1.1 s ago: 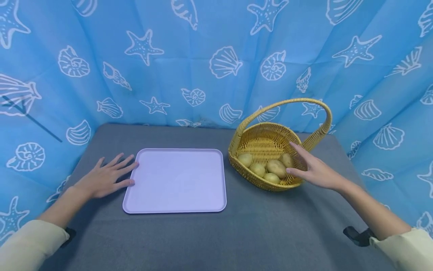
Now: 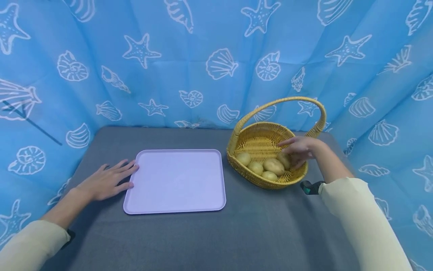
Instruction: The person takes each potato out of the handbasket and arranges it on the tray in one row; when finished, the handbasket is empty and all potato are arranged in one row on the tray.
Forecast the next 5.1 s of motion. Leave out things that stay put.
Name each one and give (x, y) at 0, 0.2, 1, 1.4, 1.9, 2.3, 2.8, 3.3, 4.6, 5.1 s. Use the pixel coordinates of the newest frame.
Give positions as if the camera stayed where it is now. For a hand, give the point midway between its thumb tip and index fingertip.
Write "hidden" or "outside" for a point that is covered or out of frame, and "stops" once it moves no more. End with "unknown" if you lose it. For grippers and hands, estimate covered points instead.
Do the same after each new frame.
brown oval potato: (284, 160) (284, 161) (283, 154) (272, 153) (237, 167) (199, 179) (171, 193) (149, 201) (136, 201) (136, 201)
right hand: (285, 149) (284, 152) (285, 146) (275, 145) (239, 159) (200, 172) (171, 185) (148, 191) (166, 192) (249, 169)

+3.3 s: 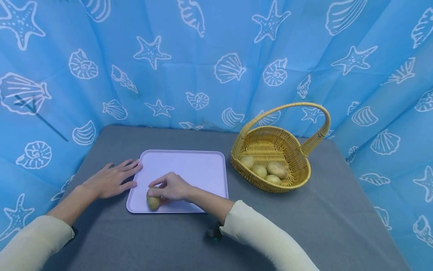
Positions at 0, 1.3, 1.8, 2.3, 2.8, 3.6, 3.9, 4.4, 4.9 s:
brown oval potato: (154, 200) (140, 200) stops
large tan potato: (277, 170) (277, 170) (277, 170) (277, 170) (277, 170) (274, 168) (274, 167) (276, 160) (251, 169)
right hand: (153, 191) (171, 192) (254, 172) (280, 163) (282, 164) (278, 166) (278, 164) (280, 159) (255, 169)

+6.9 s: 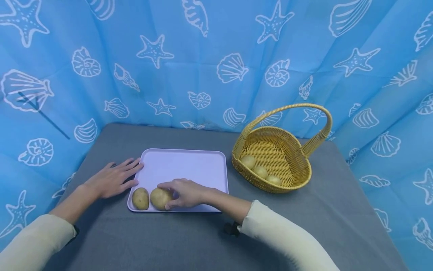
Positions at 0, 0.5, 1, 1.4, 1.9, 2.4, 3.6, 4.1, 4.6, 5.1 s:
small round yellow potato: (273, 181) (273, 181) (273, 181) (273, 181) (273, 181) (274, 180) (268, 163) (239, 171) (207, 189) (188, 199)
right hand: (165, 197) (205, 187) (261, 170) (276, 175) (278, 176) (279, 179) (273, 162) (245, 170) (212, 190) (193, 199)

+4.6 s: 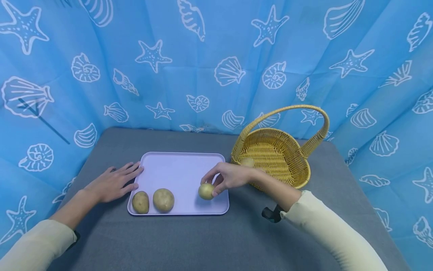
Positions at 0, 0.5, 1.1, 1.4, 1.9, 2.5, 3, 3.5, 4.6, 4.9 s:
small round yellow potato: (206, 191) (188, 202) (181, 204) stops
right hand: (211, 192) (193, 202) (187, 201) (187, 202) (195, 196) (241, 175) (264, 166) (264, 167) (265, 173) (265, 172)

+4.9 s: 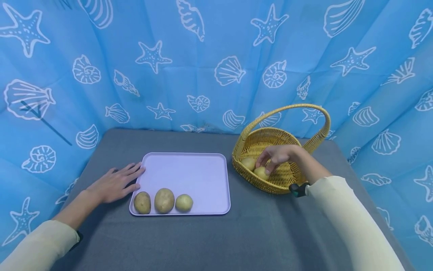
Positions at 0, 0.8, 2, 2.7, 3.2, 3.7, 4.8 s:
small yellow potato: (262, 173) (261, 169) (212, 198) (201, 203) stops
right hand: (266, 171) (267, 166) (218, 197) (207, 199) (221, 187) (255, 166) (253, 162)

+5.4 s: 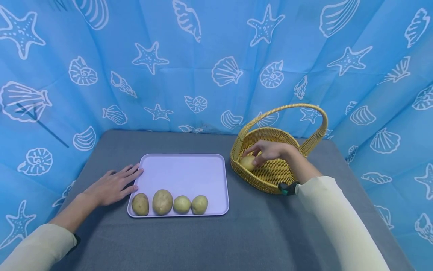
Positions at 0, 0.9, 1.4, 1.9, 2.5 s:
pale yellow oval potato: (248, 163) (253, 164) (236, 182) (220, 200) (216, 203)
right hand: (252, 161) (257, 161) (240, 180) (224, 197) (220, 199)

